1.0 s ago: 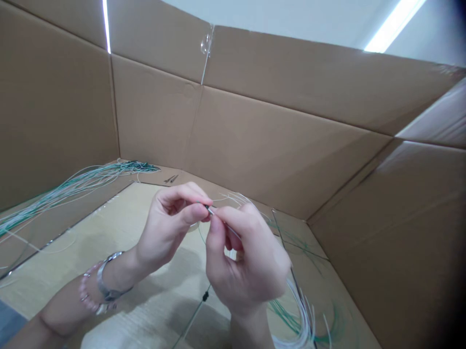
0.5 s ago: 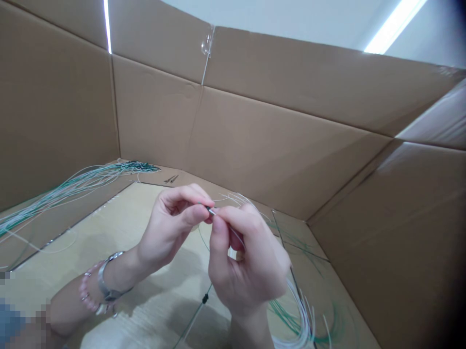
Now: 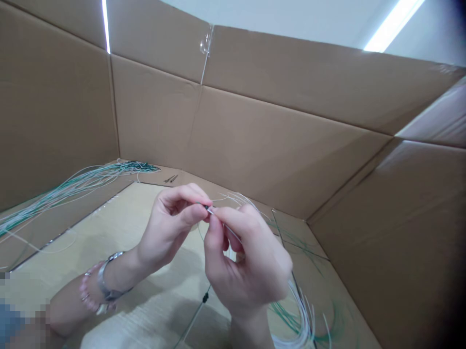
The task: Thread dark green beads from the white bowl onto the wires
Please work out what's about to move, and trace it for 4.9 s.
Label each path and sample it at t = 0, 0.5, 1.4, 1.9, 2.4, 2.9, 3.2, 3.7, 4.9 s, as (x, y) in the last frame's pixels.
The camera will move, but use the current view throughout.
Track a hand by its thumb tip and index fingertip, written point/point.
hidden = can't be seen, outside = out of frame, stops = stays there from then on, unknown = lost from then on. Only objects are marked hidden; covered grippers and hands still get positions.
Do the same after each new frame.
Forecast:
green and white wire pair: (209, 290) (213, 292) (211, 289) (211, 289) (210, 287) (211, 288) (214, 290) (211, 280) (193, 268)
dark green bead: (207, 207) (208, 212) (209, 213) (209, 215) (209, 216) (210, 216) (209, 215) (209, 212) (203, 191)
left hand: (210, 206)/(209, 206) (207, 211)/(208, 207) (214, 214)/(210, 209) (212, 214)/(210, 212) (214, 216)/(212, 213) (213, 215)/(211, 213) (209, 214)/(210, 212) (212, 214)/(212, 209) (207, 189)/(208, 193)
right hand: (216, 213)/(207, 217) (217, 215)/(210, 221) (221, 215)/(214, 224) (222, 214)/(214, 221) (220, 214)/(213, 221) (220, 213)/(213, 222) (222, 216)/(214, 221) (215, 214)/(209, 221) (205, 193)/(203, 196)

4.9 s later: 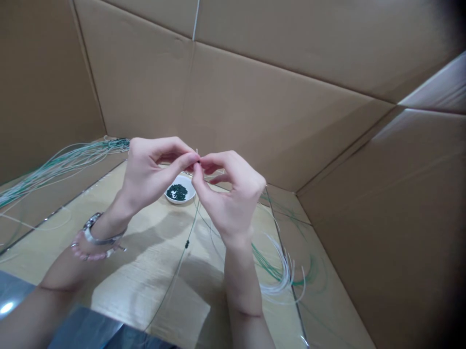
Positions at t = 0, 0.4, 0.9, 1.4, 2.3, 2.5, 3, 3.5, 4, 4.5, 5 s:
green and white wire pair: (190, 235) (190, 235) (190, 239) (192, 217) (195, 211) (196, 211) (195, 218) (204, 219) (226, 258) (211, 254) (210, 252)
dark green bead: hidden hidden hidden hidden hidden hidden hidden (162, 159) (201, 159) (193, 159) (196, 161)
left hand: (203, 158)/(204, 162) (195, 148)/(198, 150) (196, 164)/(199, 159) (165, 124)/(165, 128) (181, 144)/(181, 144) (154, 156)/(153, 156) (151, 193)/(150, 191) (163, 161)/(163, 162) (201, 160)/(199, 150) (194, 161)/(193, 156) (198, 163)/(197, 158)
right hand: (200, 163)/(198, 165) (201, 169)/(199, 170) (200, 167)/(198, 170) (198, 197)/(198, 199) (192, 149)/(194, 156) (191, 150)/(193, 156) (186, 155)/(192, 166) (192, 158)/(194, 165) (222, 185)/(225, 182) (212, 182)/(209, 180) (213, 181)/(209, 177)

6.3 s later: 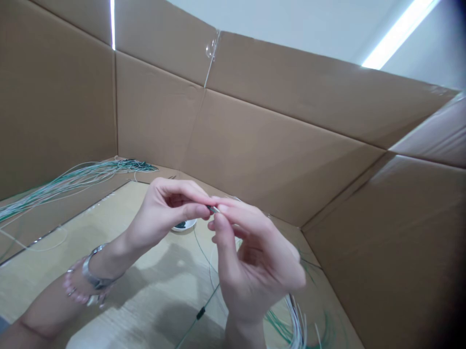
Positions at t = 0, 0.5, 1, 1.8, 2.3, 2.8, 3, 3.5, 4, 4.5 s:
green and white wire pair: (210, 299) (208, 297) (207, 298) (209, 288) (196, 263) (200, 248) (197, 244) (205, 246) (211, 255) (214, 256)
left hand: (212, 209)/(214, 202) (211, 210)/(218, 201) (211, 210)/(220, 204) (210, 208)/(216, 207) (195, 179)/(196, 184) (194, 176)/(194, 180) (194, 175)/(193, 179) (191, 183)/(191, 179) (151, 215)/(148, 212) (153, 214)/(151, 212)
right hand: (218, 217)/(214, 214) (222, 213)/(213, 219) (223, 212)/(214, 218) (222, 214)/(215, 214) (211, 205)/(209, 204) (193, 180)/(192, 186) (197, 179)/(197, 189) (200, 182)/(199, 191) (212, 183)/(211, 192) (214, 183)/(212, 192)

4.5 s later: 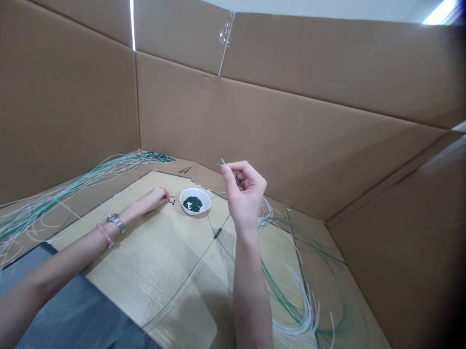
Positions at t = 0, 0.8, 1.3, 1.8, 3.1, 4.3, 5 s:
green and white wire pair: (222, 227) (235, 242) (221, 237) (221, 240) (224, 241) (225, 241) (227, 231)
dark green bead: hidden (222, 165) (219, 167) (221, 171) (221, 176) stops
left hand: (172, 200)/(170, 199) (225, 161)/(225, 162) (223, 163)/(223, 161) (225, 168)/(224, 164) (220, 173)/(218, 162) (221, 175)/(222, 167) (219, 177)/(214, 166)
right hand: (224, 165)/(222, 174) (243, 184)/(242, 179) (231, 188)/(227, 183) (232, 189)/(227, 183) (233, 190)/(222, 189) (234, 186)/(224, 187) (244, 186)/(241, 165)

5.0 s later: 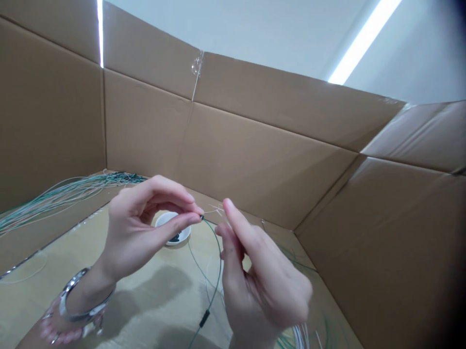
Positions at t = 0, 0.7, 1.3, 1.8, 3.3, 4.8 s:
green and white wire pair: (214, 296) (206, 303) (205, 303) (202, 298) (201, 274) (209, 281)
left hand: (199, 214)/(193, 205) (198, 213)/(192, 203) (196, 215)/(193, 203) (195, 214)/(201, 216) (192, 193)/(186, 199) (146, 228)/(143, 227)
right hand: (227, 225)/(224, 206) (216, 224)/(208, 230) (215, 225)/(207, 232) (210, 227)/(201, 227) (198, 198)/(196, 209) (213, 200)/(212, 212)

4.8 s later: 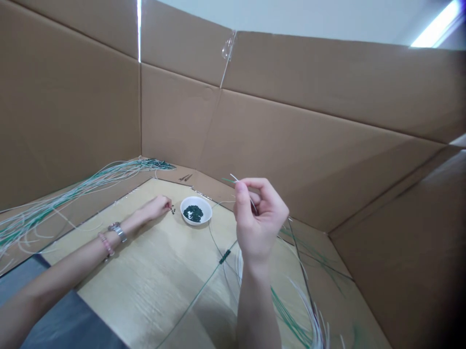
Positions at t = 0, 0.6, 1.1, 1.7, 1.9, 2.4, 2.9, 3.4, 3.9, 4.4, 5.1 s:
green and white wire pair: (230, 249) (233, 256) (230, 257) (225, 256) (224, 256) (226, 257) (226, 258) (226, 259) (226, 260) (216, 252) (220, 244)
left hand: (174, 209)/(171, 208) (204, 166)/(204, 175) (229, 179)/(225, 183) (230, 183)/(228, 181) (229, 181)/(228, 184) (230, 181)/(227, 181) (228, 186)/(223, 175) (226, 191)/(220, 179) (221, 196)/(227, 177) (223, 191)/(221, 187) (222, 182)/(223, 180)
right hand: (238, 182)/(236, 193) (242, 188)/(239, 193) (241, 208)/(243, 201) (236, 207)/(239, 199) (238, 208)/(240, 201) (237, 205)/(235, 201) (237, 205)/(235, 201) (239, 205)/(232, 203) (235, 202)/(225, 205) (227, 199)/(219, 197) (246, 196)/(240, 188)

